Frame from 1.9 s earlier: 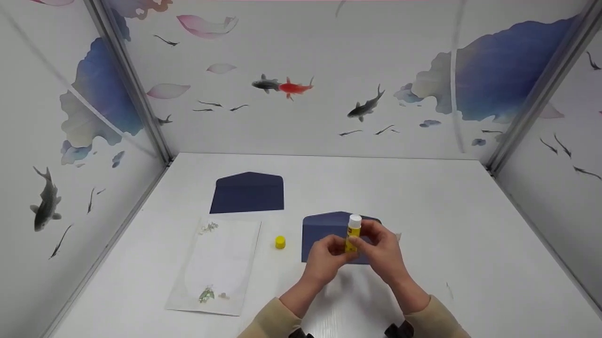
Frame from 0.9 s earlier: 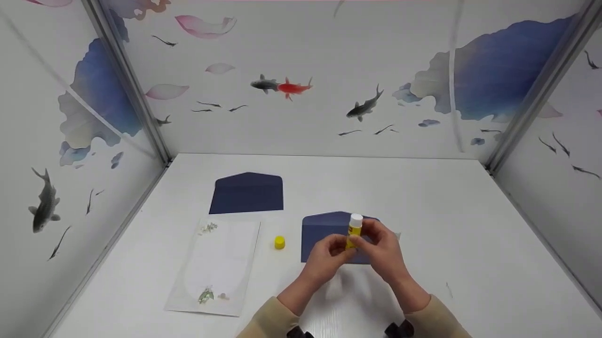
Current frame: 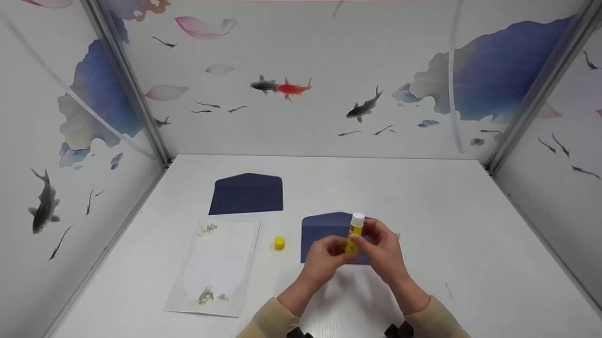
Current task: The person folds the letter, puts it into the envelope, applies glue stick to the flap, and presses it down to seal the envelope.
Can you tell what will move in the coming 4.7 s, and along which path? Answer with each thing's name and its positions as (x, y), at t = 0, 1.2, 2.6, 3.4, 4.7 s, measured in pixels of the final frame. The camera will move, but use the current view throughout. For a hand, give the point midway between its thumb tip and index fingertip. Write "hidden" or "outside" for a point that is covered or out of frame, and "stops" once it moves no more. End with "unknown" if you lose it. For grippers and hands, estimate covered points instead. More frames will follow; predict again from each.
yellow glue stick: (355, 233) (355, 233) (358, 232) (355, 227) (315, 220)
left hand: (358, 248) (358, 243) (345, 255) (333, 261) (333, 263)
right hand: (356, 230) (357, 229) (357, 228) (353, 225) (316, 222)

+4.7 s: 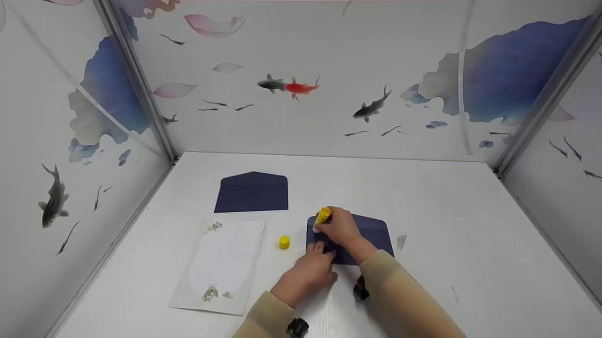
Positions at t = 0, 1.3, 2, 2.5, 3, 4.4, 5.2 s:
yellow glue stick: (321, 220) (341, 220) (357, 221) (365, 222) (375, 222) (376, 213) (331, 223)
right hand: (322, 222) (344, 222) (359, 224) (366, 225) (375, 228) (375, 217) (332, 227)

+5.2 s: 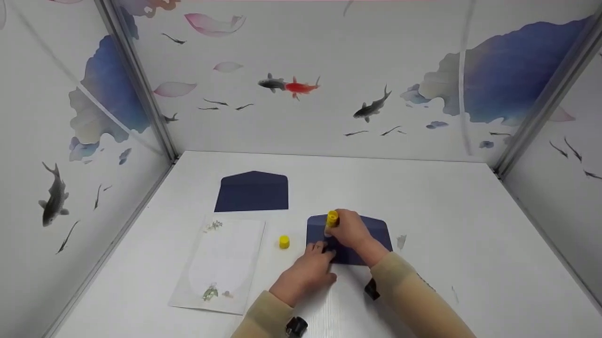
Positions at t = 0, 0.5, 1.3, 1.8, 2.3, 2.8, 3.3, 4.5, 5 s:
yellow glue stick: (331, 223) (342, 223) (360, 223) (370, 224) (378, 224) (390, 221) (373, 222) (354, 227) (351, 234)
left hand: (338, 263) (339, 263) (339, 263) (339, 263) (339, 263) (339, 263) (338, 260) (344, 229) (344, 229)
right hand: (332, 227) (344, 226) (361, 228) (371, 228) (379, 229) (387, 223) (371, 221) (353, 227) (350, 230)

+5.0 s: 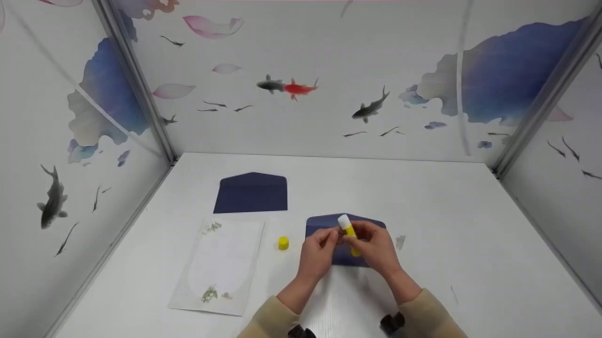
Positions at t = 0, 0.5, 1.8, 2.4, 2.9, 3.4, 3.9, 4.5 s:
left hand: (343, 230) (349, 233) (352, 246) stops

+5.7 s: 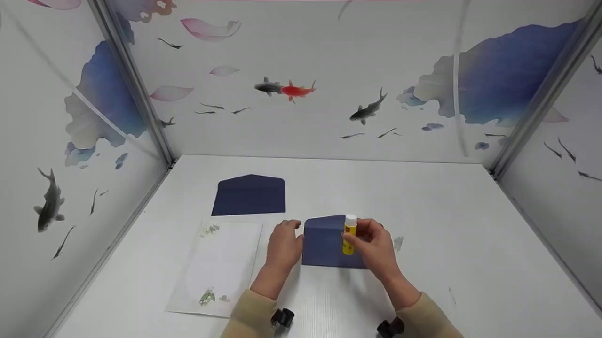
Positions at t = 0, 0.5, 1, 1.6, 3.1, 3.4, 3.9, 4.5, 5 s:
yellow glue stick cap: hidden hidden hidden (305, 232) (327, 237) (332, 240) (333, 239) (336, 235) (349, 223)
left hand: (306, 230) (289, 238) (288, 243) (308, 227) (333, 233) (335, 236) (338, 235) (338, 231) (327, 248)
right hand: (351, 230) (350, 232) (348, 233) (347, 233) (344, 246) (342, 247) (343, 245) (347, 241) (360, 231)

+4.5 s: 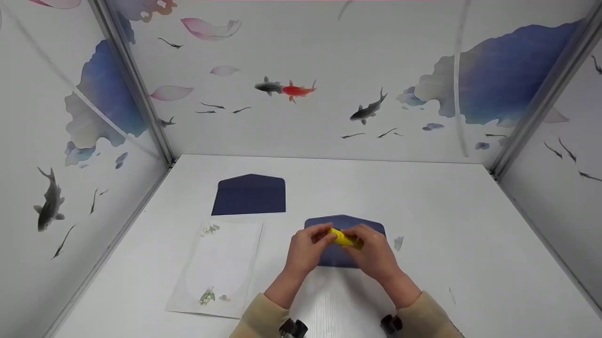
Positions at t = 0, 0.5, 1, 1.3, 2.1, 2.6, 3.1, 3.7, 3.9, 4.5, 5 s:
yellow glue stick: (349, 240) (359, 230) (369, 225) (384, 221) (441, 228) (445, 235) stops
yellow glue stick cap: (336, 235) (349, 222) (360, 217) (377, 212) (436, 214) (438, 221) stops
left hand: (338, 230) (327, 247) (326, 261) stops
right hand: (347, 241) (360, 231) (370, 225) (385, 221) (442, 225) (446, 232) (446, 233) (448, 231) (447, 223) (386, 212) (366, 213)

